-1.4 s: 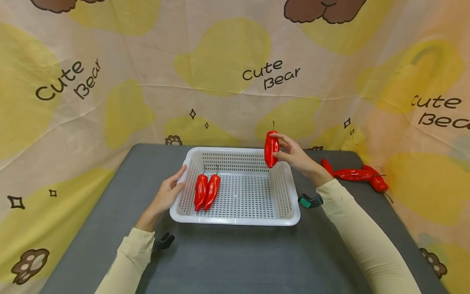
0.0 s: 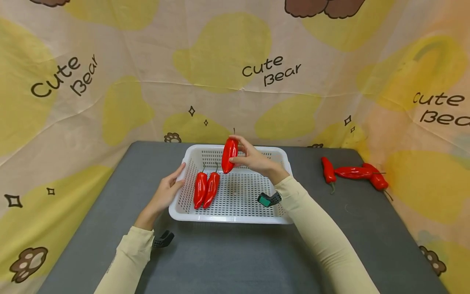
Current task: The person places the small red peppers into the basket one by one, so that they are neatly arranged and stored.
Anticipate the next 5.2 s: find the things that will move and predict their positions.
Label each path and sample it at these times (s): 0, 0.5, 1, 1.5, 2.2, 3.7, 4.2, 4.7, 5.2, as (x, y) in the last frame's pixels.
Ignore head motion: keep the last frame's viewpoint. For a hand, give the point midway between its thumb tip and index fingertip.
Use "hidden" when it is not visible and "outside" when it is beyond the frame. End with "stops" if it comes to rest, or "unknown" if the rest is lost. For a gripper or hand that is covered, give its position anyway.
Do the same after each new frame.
small red pepper: (229, 155) (223, 168) (224, 180) (225, 185) stops
right hand: (227, 148) (221, 157) (221, 169) (222, 174) (222, 178) (220, 175) (229, 160) (250, 147) (271, 145)

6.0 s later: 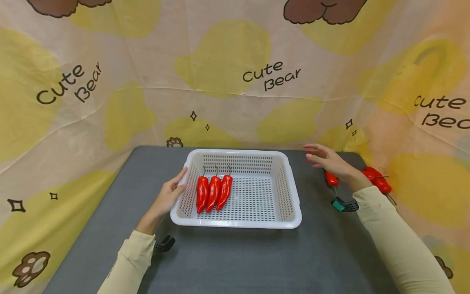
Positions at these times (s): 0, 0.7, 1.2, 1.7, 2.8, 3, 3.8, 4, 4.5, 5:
small red pepper: (331, 176) (331, 176) (329, 173) (328, 173) (327, 163) (322, 161) (315, 151) (313, 150) (312, 147) (311, 154)
right hand: (303, 151) (326, 169) (328, 178) (324, 179) (324, 167) (322, 164) (318, 158) (318, 155) (324, 146) (323, 139)

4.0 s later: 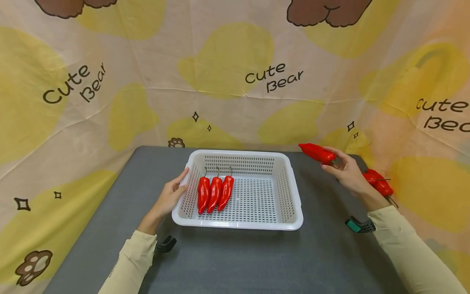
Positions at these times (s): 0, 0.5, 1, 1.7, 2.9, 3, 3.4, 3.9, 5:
small red pepper: (317, 153) (317, 150) (316, 156) (313, 157) (265, 154) (260, 155) (243, 172) (240, 188) (236, 193)
right hand: (320, 157) (326, 148) (325, 141) (318, 141) (263, 142) (257, 143) (238, 162) (235, 179) (234, 182)

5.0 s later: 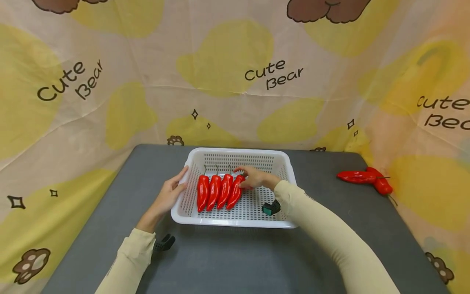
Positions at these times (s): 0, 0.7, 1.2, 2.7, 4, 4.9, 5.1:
right hand: (233, 181) (241, 166) (245, 159) (271, 148) (317, 156) (338, 169) (344, 172)

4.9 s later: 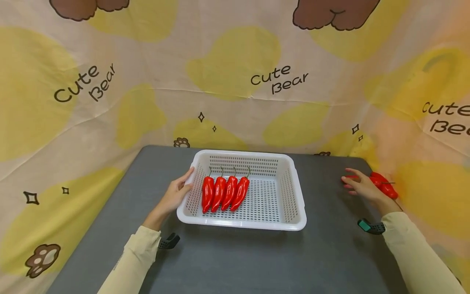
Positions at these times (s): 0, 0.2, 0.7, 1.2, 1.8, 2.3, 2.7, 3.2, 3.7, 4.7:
small red pepper: (360, 180) (360, 180) hidden hidden (354, 184) (351, 180) (349, 174) (339, 169) (327, 162) (301, 157)

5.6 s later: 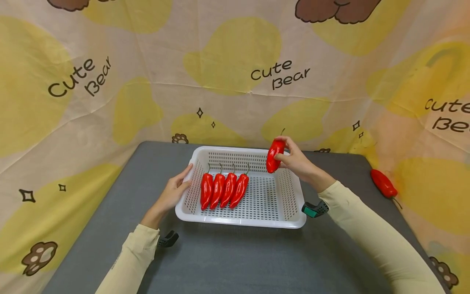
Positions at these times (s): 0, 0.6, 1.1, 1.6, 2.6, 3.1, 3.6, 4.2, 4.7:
small red pepper: (275, 155) (263, 166) (260, 173) (256, 178) (254, 193) stops
right hand: (273, 147) (260, 159) (255, 167) (251, 172) (250, 184) (247, 182) (251, 177) (270, 162) (293, 159)

